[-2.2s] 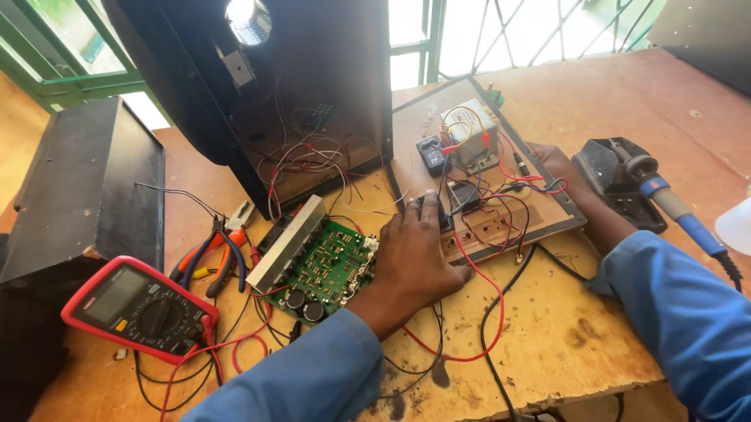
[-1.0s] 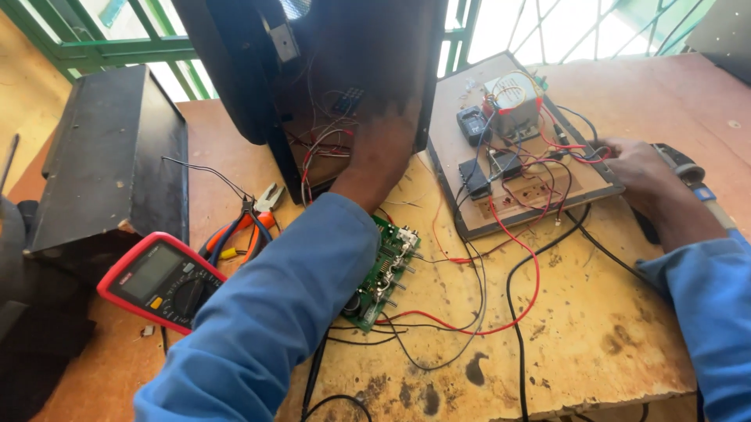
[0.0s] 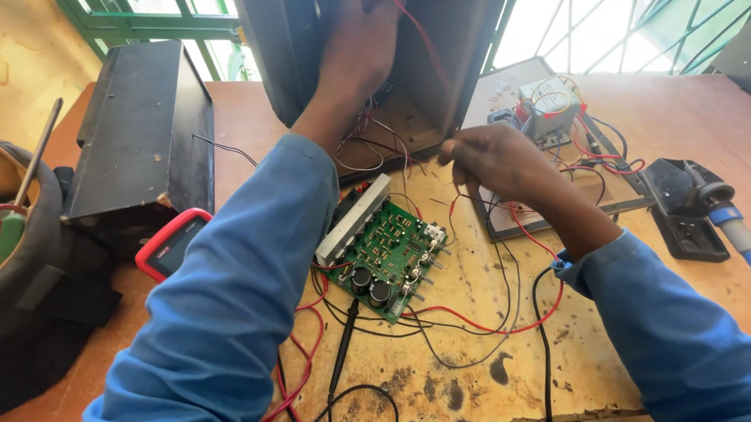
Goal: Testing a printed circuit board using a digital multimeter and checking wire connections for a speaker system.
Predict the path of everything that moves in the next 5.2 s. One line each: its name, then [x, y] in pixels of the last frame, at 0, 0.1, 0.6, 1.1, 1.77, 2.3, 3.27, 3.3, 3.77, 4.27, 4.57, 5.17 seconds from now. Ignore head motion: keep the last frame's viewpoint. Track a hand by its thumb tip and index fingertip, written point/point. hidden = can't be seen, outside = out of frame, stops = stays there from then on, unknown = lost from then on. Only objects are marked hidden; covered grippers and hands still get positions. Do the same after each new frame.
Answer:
green circuit board: [384, 252] [384, 252] [384, 252] [390, 248] [461, 183] [447, 203] [395, 249] stops
red digital multimeter: [174, 244] [174, 244] [174, 244] [174, 244] [174, 244] [174, 244] [158, 282] [154, 282] [85, 281] [68, 299] [65, 303] [74, 292]
orange and blue pliers bunch: [277, 211] [277, 211] [277, 211] [277, 211] [277, 211] [277, 211] [277, 211] [277, 211] [265, 227] [264, 235] [260, 245] [265, 107]
black test probe: [345, 340] [345, 340] [345, 340] [345, 340] [345, 340] [304, 298] [78, 272] [73, 274] outside outside outside hidden
left hand: [387, 3]/[390, 2] [392, 39]/[388, 18] [394, 206]/[366, 183] [359, 229]/[334, 223] [396, 150]/[378, 115] [307, 319]/[316, 288] [128, 270]/[124, 245] [124, 271]/[121, 243] [46, 267]/[44, 223] [17, 281]/[37, 247] [12, 292]/[32, 260] outside
right hand: [444, 147]/[443, 169] [468, 131]/[456, 152] [529, 51]/[531, 14] [493, 82]/[514, 46] [482, 123]/[476, 108] [459, 152]/[460, 142] [283, 207]/[302, 167] [241, 211]/[269, 171] [257, 206]/[238, 212] [276, 226]/[221, 220] [276, 240]/[222, 233] [236, 154]/[262, 148]

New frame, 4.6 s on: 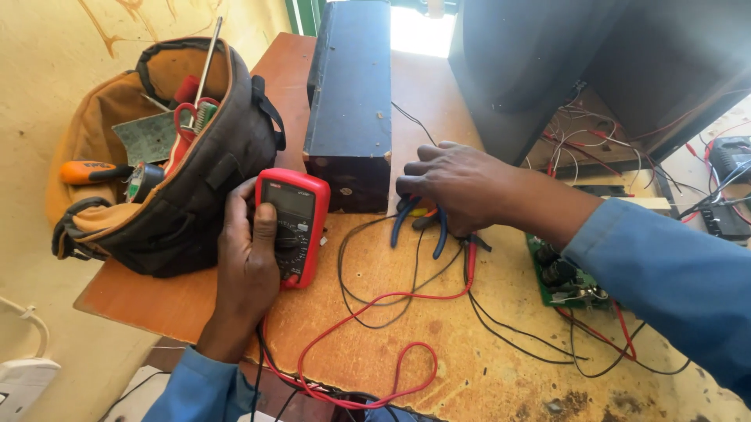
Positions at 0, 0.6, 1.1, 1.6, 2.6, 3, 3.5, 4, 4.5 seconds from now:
green circuit board: [566, 272] [566, 272] [566, 272] [566, 272] [566, 272] [566, 272] [609, 245] [613, 236] [669, 235]
orange and blue pliers bunch: [422, 217] [528, 79] [162, 163] [212, 109] stops
red test probe: [472, 258] [472, 258] [472, 258] [472, 258] [441, 227] [430, 213] stops
black cable with yellow connector: [419, 212] [419, 212] [419, 212] [419, 212] [409, 208] [430, 207] [466, 206] [441, 197] [435, 210]
left hand: [268, 207]/[271, 182] [238, 196]/[219, 167] [161, 131]/[114, 96] [247, 164]/[248, 166] [426, 261]/[421, 248] [520, 266]/[513, 211] [580, 312]/[562, 203] [399, 223]/[410, 200] [556, 192]/[569, 223]
right hand: [453, 216]/[402, 197] [502, 123]/[515, 121] [184, 131]/[145, 88] [430, 148]/[423, 168] [508, 184]/[501, 186] [659, 204]/[662, 208] [653, 266]/[676, 247] [661, 251]/[665, 231] [693, 266]/[692, 234]

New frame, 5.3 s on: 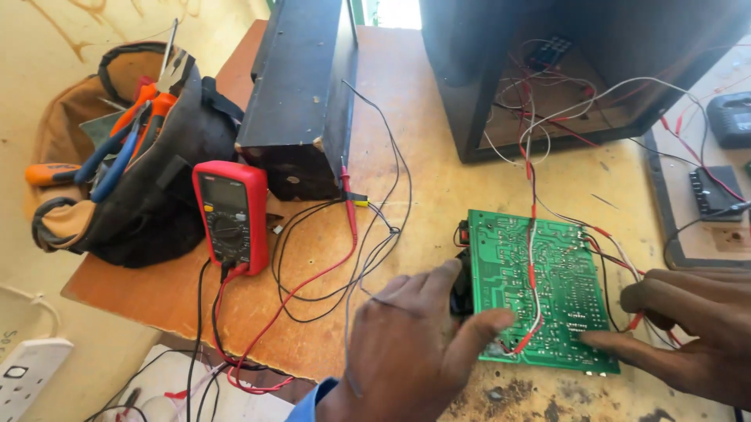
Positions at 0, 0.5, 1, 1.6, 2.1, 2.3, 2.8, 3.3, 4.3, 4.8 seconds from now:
green circuit board: [537, 291] [544, 291] [534, 292] [535, 295] [540, 296] [543, 296] [529, 300] [552, 316] [547, 298] [544, 296]
black cable with yellow connector: [360, 203] [358, 211] [335, 256] stops
left hand: [498, 310]/[452, 257] [311, 274]/[302, 283] [377, 299]/[385, 260] [524, 371]/[505, 267] [523, 378]/[488, 234] [517, 377]/[489, 213] [491, 259]/[476, 207] [507, 408]/[489, 341] [521, 370]/[495, 270] [551, 397]/[494, 268]
right hand: [583, 346]/[632, 317] [590, 334]/[625, 309] [615, 300]/[623, 306] [636, 332]/[673, 353] [629, 345]/[676, 371] [634, 345]/[672, 366] [614, 366]/[635, 354] [582, 226]/[577, 210] [596, 266]/[593, 242] [612, 264]/[596, 238]

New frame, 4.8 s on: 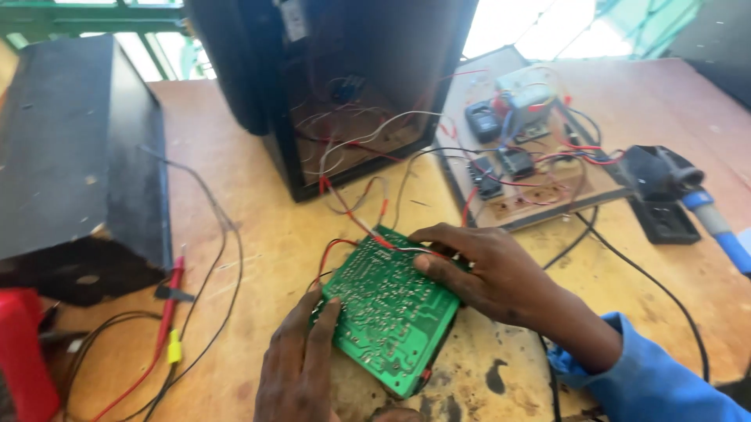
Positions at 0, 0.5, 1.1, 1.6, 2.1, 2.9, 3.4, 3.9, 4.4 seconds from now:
green circuit board: [387, 307] [379, 310] [362, 305] [367, 285] [364, 268] stops
green power plug with cord: hidden hidden hidden [627, 88] outside outside outside outside [578, 410]
left hand: [407, 402]/[335, 300] [406, 382]/[329, 286] [356, 375]/[311, 271] [378, 352]/[314, 281] [424, 364]/[336, 305] outside/[528, 402] outside outside outside/[562, 416]
right hand: [421, 263]/[411, 242] [512, 238]/[492, 232] [578, 117]/[567, 117] [721, 65]/[698, 73] outside outside/[507, 393] outside outside [554, 415]/[584, 409]

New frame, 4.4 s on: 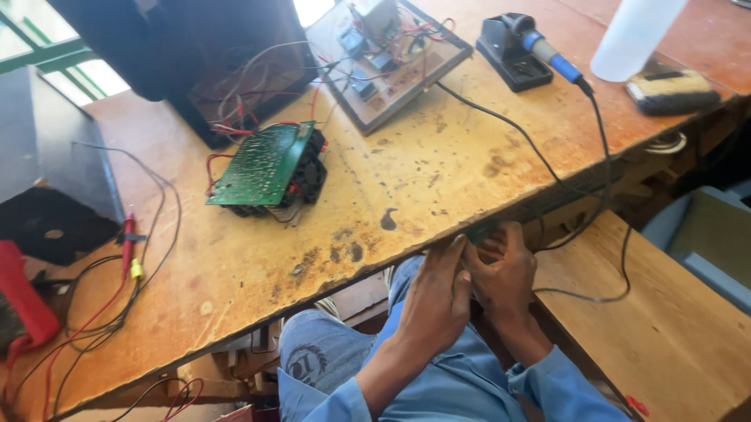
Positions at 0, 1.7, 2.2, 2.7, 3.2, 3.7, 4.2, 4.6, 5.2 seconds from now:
left hand: [463, 273]/[461, 236] [450, 268]/[459, 242] [381, 336]/[377, 328] [201, 193]/[189, 168] [214, 193]/[201, 173] [217, 195]/[197, 171] [224, 193]/[198, 168] [218, 192]/[197, 167] [225, 194]/[199, 168]
right hand: [461, 242]/[485, 231] [480, 245]/[512, 228] [470, 251]/[490, 230] [253, 277]/[276, 274] [244, 247]/[266, 246] [265, 69]/[288, 99] [244, 79]/[267, 105] [229, 80]/[259, 113] [238, 77]/[262, 113]

